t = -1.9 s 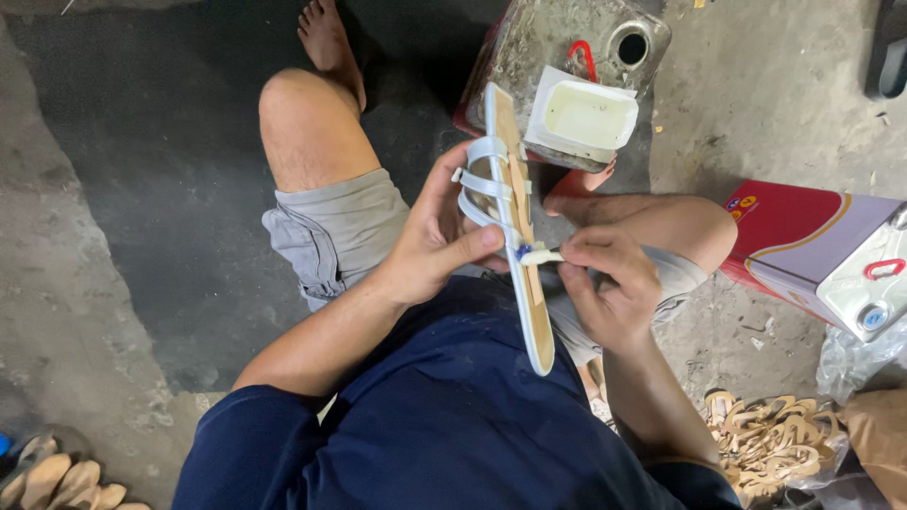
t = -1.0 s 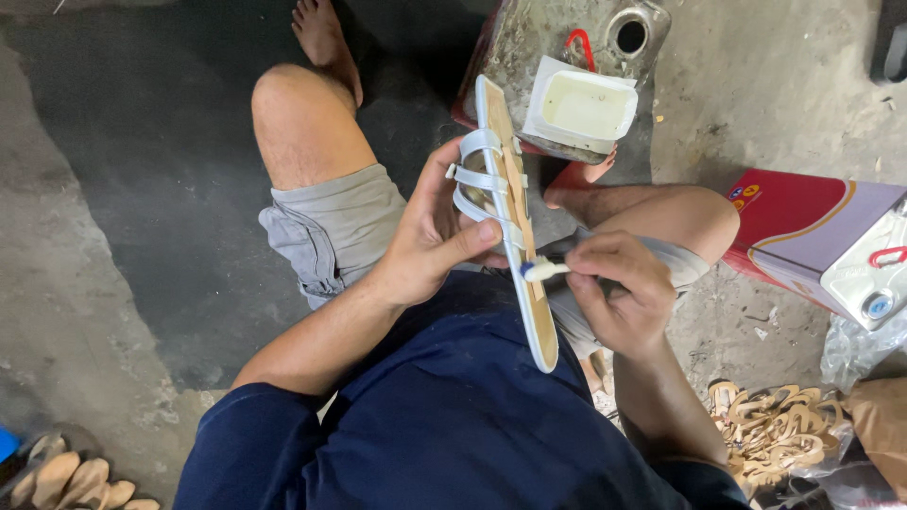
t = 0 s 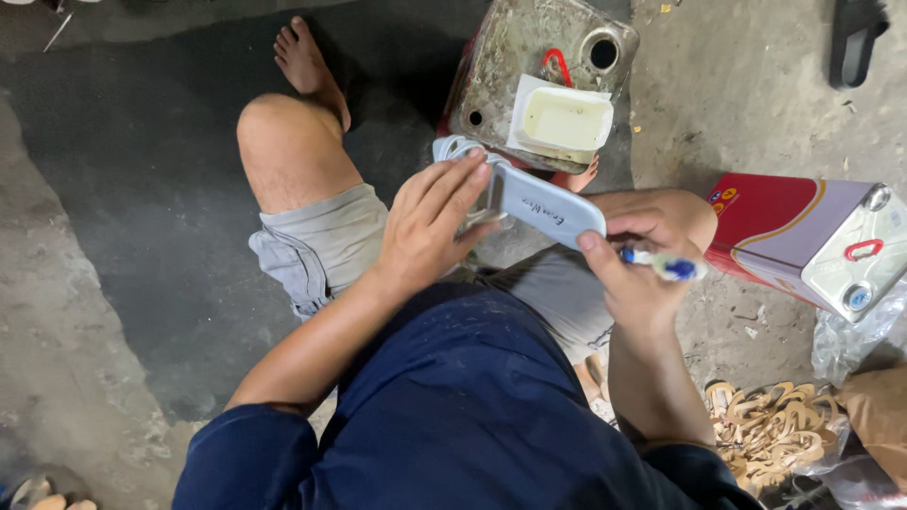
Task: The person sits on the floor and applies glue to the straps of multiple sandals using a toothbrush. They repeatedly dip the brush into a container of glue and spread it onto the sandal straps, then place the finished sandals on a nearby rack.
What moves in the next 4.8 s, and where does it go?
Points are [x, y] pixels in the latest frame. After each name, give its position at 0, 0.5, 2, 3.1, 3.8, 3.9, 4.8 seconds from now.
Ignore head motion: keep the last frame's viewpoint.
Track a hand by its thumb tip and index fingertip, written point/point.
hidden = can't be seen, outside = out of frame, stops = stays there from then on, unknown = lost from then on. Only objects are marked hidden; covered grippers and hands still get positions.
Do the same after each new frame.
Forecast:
white and blue toothbrush: [645, 258] [602, 137] [533, 273] [564, 201] [551, 228] [548, 229] [532, 267]
pale blue strappy sandal: [522, 194] [470, 172] [485, 205] [501, 236] [495, 242] [496, 240] [488, 215]
left hand: [495, 224]/[487, 161] [480, 210]/[444, 142] [483, 220]/[471, 183] [482, 264]/[505, 177] [476, 263]/[506, 178] [473, 260]/[504, 178] [471, 242]/[484, 155]
right hand: [588, 234]/[607, 224] [594, 141]/[591, 129] [527, 277]/[530, 263] [564, 206]/[569, 191] [558, 229]/[558, 221] [552, 228]/[554, 223] [535, 267]/[536, 260]

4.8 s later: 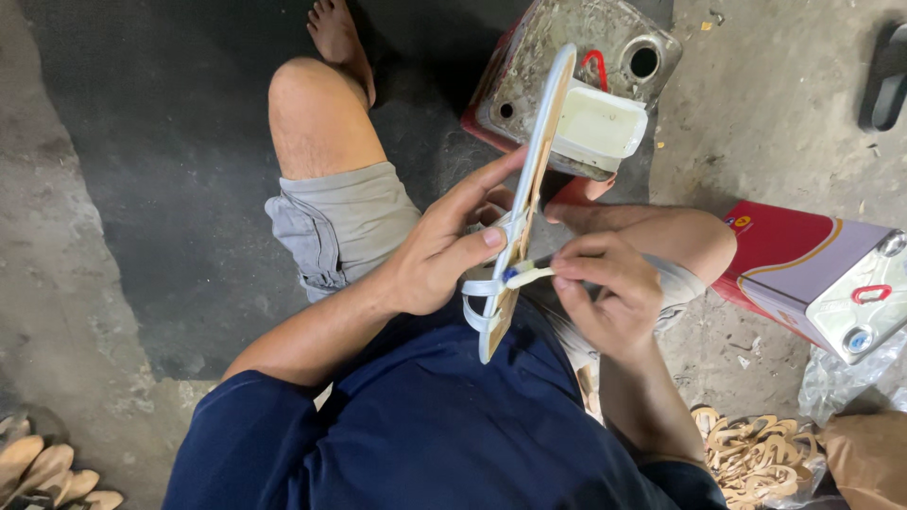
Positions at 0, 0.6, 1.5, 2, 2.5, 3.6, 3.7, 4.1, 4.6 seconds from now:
white and blue toothbrush: [554, 271] [634, 149] [571, 237] [567, 260] [563, 260] [566, 261] [567, 259] [566, 244] [650, 266]
pale blue strappy sandal: [522, 213] [485, 184] [534, 176] [531, 170] [534, 174] [533, 170] [533, 169] [507, 152] [509, 217]
left hand: [502, 238]/[523, 153] [462, 164]/[486, 176] [510, 249]/[518, 219] [506, 247]/[513, 216] [507, 249]/[516, 219] [503, 245]/[513, 214] [503, 244]/[512, 212] [498, 267]/[497, 224] [447, 166]/[498, 192]
right hand: [557, 272]/[560, 264] [625, 146]/[624, 134] [569, 242]/[575, 231] [568, 258]/[571, 249] [562, 261]/[568, 253] [568, 262]/[569, 252] [566, 261]/[569, 255] [572, 255]/[573, 242] [588, 268]/[627, 243]

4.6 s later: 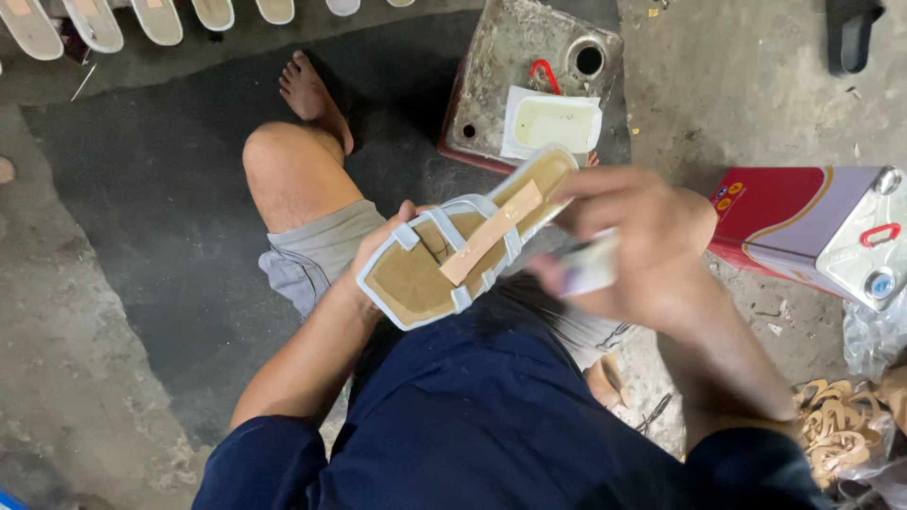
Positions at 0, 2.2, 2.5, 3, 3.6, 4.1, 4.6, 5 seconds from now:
white and blue toothbrush: [592, 258] hidden [801, 120] [568, 197] [578, 153] [503, 240] [512, 251] [506, 250]
pale blue strappy sandal: hidden hidden [567, 34] [453, 185] [432, 207] [460, 188] [462, 189] [465, 198]
left hand: [403, 203]/[458, 217] [260, 366]/[363, 378] [285, 420]/[336, 448] [434, 202]/[413, 114] [452, 239]/[409, 164] [470, 242]/[448, 213] [472, 251]/[447, 223] [475, 262]/[450, 217]

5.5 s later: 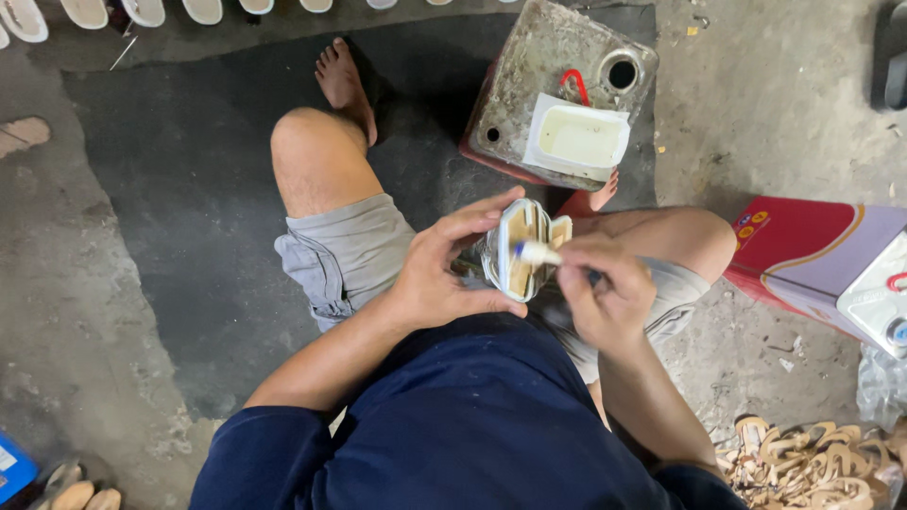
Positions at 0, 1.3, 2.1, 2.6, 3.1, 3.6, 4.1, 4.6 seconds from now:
white and blue toothbrush: [564, 261] [566, 278] [628, 153] [546, 243] [558, 244] [556, 254] [559, 257] [551, 255]
pale blue strappy sandal: [527, 246] [526, 296] [488, 268] [513, 271] [513, 281] [508, 275] [503, 271] [494, 295]
left hand: [517, 315]/[501, 217] [502, 318]/[511, 194] [448, 197]/[491, 201] [489, 224]/[490, 169] [493, 238]/[495, 175] [487, 236]/[485, 171] [483, 233]/[481, 166] [456, 239]/[492, 192]
right hand: [564, 258]/[569, 250] [569, 278]/[569, 269] [621, 156]/[621, 151] [549, 245]/[550, 232] [564, 242]/[563, 232] [561, 253]/[563, 244] [557, 258]/[561, 249] [550, 254]/[550, 244]

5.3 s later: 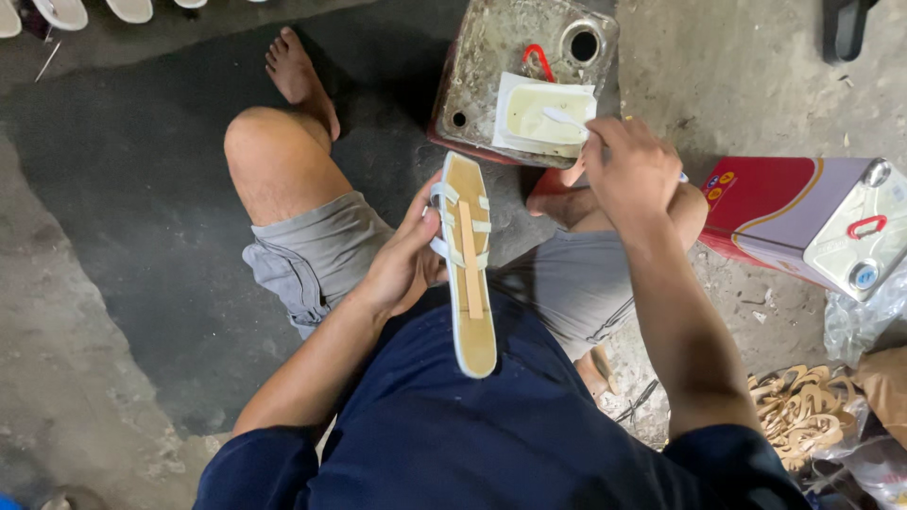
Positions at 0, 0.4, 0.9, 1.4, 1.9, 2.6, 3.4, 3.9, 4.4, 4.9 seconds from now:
white and blue toothbrush: [595, 133] [538, 234] [534, 247] [546, 252] [542, 281] [547, 281] [538, 288] [608, 288] [590, 151] [616, 190]
pale blue strappy sandal: [468, 264] [490, 259] [488, 263] [489, 296] [493, 276] [480, 259] [468, 244] [498, 200] [455, 190] [444, 206]
left hand: [433, 211]/[449, 175] [459, 222]/[458, 162] [455, 222]/[453, 164] [480, 287]/[484, 193] [481, 312]/[467, 182] [470, 279]/[443, 166] [458, 262]/[417, 159] [475, 243]/[418, 155] [457, 216]/[440, 170] [463, 229]/[422, 178]
right hand: [592, 140]/[592, 133] [538, 233]/[534, 218] [535, 243]/[535, 237] [548, 250]/[550, 241] [543, 281]/[543, 271] [552, 278]/[548, 270] [542, 285]/[542, 276] [558, 253]/[584, 242] [586, 157]/[594, 139] [606, 191]/[603, 179]

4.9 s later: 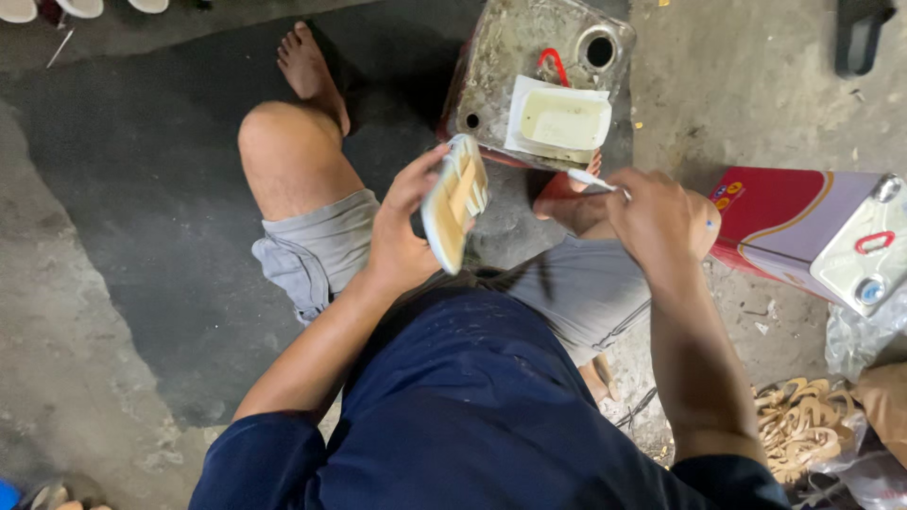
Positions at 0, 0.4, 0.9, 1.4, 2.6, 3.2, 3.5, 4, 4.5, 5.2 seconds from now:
white and blue toothbrush: [624, 193] [521, 263] [526, 268] [530, 279] [545, 208] [542, 227] [525, 254] [524, 251] [535, 243] [590, 159]
pale blue strappy sandal: [455, 201] [485, 232] [480, 219] [475, 207] [489, 232] [484, 244] [482, 219] [483, 213] [480, 217] [472, 196]
left hand: [473, 225]/[435, 171] [483, 240]/[466, 234] [480, 223]/[464, 210] [477, 223]/[460, 185] [470, 252]/[488, 171] [466, 248]/[495, 173] [461, 230]/[477, 155] [464, 226]/[473, 153] [464, 229]/[468, 154] [446, 196]/[461, 169]
right hand: [613, 194]/[610, 182] [527, 267]/[523, 250] [524, 275]/[525, 260] [529, 285]/[531, 276] [545, 213]/[546, 204] [542, 228]/[546, 222] [529, 251]/[532, 245] [527, 253]/[530, 248] [537, 246]/[538, 240] [592, 164]/[594, 153]

